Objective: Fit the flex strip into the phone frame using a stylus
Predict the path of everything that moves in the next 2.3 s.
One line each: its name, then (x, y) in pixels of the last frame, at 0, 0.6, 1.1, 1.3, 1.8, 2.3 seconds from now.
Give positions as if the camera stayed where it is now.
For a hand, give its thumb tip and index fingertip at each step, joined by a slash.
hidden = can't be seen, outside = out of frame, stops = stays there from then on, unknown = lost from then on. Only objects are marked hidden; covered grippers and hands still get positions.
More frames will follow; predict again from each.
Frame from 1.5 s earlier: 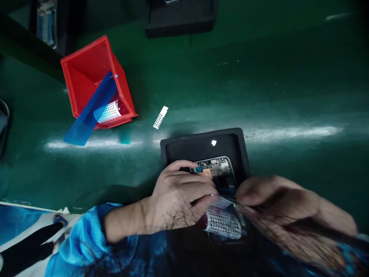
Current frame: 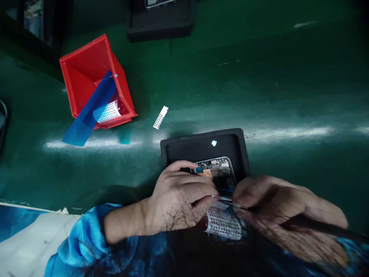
black stylus: (308, 223) (314, 178) (306, 187) (297, 203) (303, 192) (299, 183)
left hand: (214, 196)/(219, 197) (216, 198)/(219, 196) (215, 197)/(218, 196) (216, 198)/(218, 196) (216, 198)/(218, 196) (219, 202)/(221, 204)
right hand: (269, 222)/(269, 227) (243, 168)/(261, 171) (240, 172)/(252, 175) (240, 180)/(243, 184) (239, 175)/(250, 178) (240, 172)/(254, 177)

